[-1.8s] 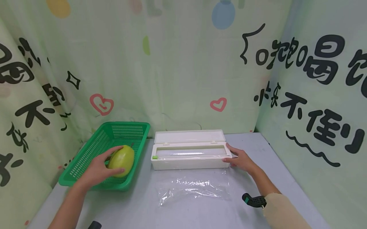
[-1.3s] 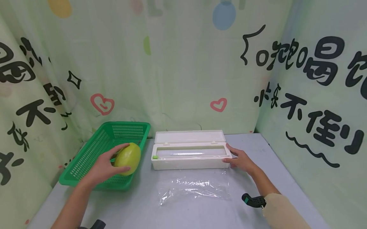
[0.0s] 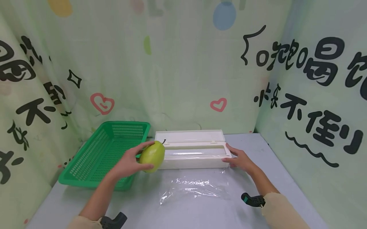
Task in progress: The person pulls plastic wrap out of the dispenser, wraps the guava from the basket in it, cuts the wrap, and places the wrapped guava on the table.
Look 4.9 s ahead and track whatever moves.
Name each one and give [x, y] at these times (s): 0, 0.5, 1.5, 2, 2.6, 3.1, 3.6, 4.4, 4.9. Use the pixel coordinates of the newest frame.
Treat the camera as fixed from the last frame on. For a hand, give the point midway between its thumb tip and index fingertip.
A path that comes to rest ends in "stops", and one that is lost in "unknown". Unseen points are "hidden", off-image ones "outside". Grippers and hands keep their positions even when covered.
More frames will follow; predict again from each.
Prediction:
green guava: [153, 156] [161, 159] [178, 168] [182, 169] [184, 170] [189, 175] stops
left hand: [161, 153] [168, 156] [185, 165] [189, 166] [191, 167] [196, 173] [196, 173] [187, 202] [184, 186]
right hand: [228, 150] [228, 150] [232, 151] [218, 169] [215, 186] [214, 189] [215, 193] [212, 177] [212, 171]

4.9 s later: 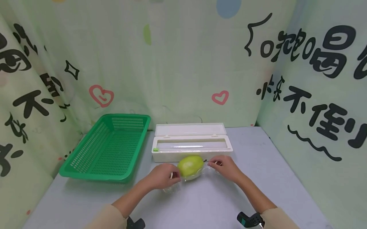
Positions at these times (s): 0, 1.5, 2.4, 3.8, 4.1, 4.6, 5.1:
clear plastic wrap sheet: [192, 176] [193, 175] [191, 175] [192, 177] [199, 175] [201, 177] [198, 174]
left hand: [184, 179] [189, 172] [189, 169] [196, 175] [196, 174] [197, 175] [201, 171]
right hand: [212, 164] [205, 172] [202, 175] [207, 167] [221, 164] [228, 178] [225, 165]

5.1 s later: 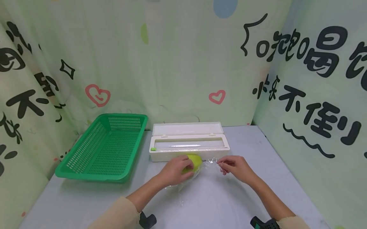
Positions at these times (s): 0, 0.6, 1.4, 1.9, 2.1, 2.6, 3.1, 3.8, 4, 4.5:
left hand: [198, 170] [211, 165] [209, 160] [208, 156] [205, 157] [203, 156] [200, 156] [200, 157] [203, 157] [206, 160]
right hand: [222, 164] [212, 154] [212, 153] [205, 157] [207, 156] [207, 155] [211, 159] [215, 163] [211, 164] [209, 162]

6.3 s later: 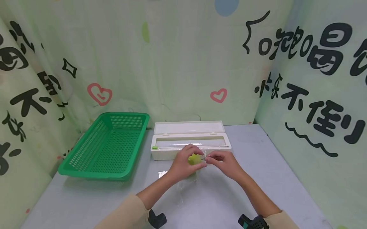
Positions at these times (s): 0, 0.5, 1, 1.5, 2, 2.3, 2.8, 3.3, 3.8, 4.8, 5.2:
green guava: [190, 164] [189, 165] [187, 165] [187, 165] [187, 165] [188, 164] [188, 165] [189, 163] [186, 160] [183, 159] [183, 158]
clear plastic wrap sheet: [193, 173] [194, 171] [194, 171] [194, 170] [194, 170] [194, 168] [196, 166] [195, 164] [198, 158] stops
left hand: [209, 158] [206, 155] [200, 152] [205, 153] [201, 151] [201, 147] [212, 151] [203, 153] [196, 159] [188, 151] [190, 152]
right hand: [209, 158] [210, 161] [219, 159] [219, 159] [221, 160] [222, 160] [207, 155] [206, 153] [207, 143] [217, 139] [219, 136]

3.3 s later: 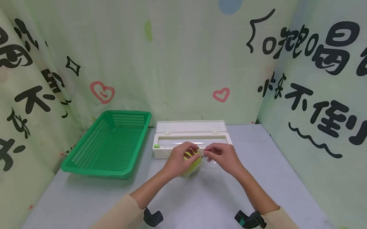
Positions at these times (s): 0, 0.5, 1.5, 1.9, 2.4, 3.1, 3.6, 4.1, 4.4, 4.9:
green guava: [191, 162] [188, 158] [185, 157] [185, 157] [185, 155] [184, 156] [183, 153] stops
clear plastic wrap sheet: [197, 163] [199, 157] [199, 155] [200, 155] [199, 155] [199, 154] [197, 150] [199, 150] stops
left hand: [205, 152] [198, 158] [190, 150] [192, 151] [192, 167] [180, 158] [175, 149] [173, 149] [172, 147] [173, 150]
right hand: [208, 152] [209, 142] [219, 138] [222, 135] [223, 133] [227, 133] [232, 133] [236, 133] stops

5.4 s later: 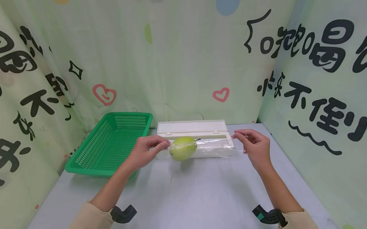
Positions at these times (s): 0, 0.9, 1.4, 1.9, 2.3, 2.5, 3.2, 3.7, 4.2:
green guava: [183, 148] [181, 145] [177, 140] [171, 136] stops
clear plastic wrap sheet: [202, 148] [200, 147] [202, 141] [200, 138] [201, 137] [201, 136] [199, 131] stops
left hand: [174, 145] [170, 141] [170, 137] [167, 131] [166, 130] [165, 129] [158, 121] [152, 113] [152, 114]
right hand: [239, 132] [240, 131] [244, 128] [244, 129] [248, 126] [250, 125] [254, 113] [254, 105] [250, 107]

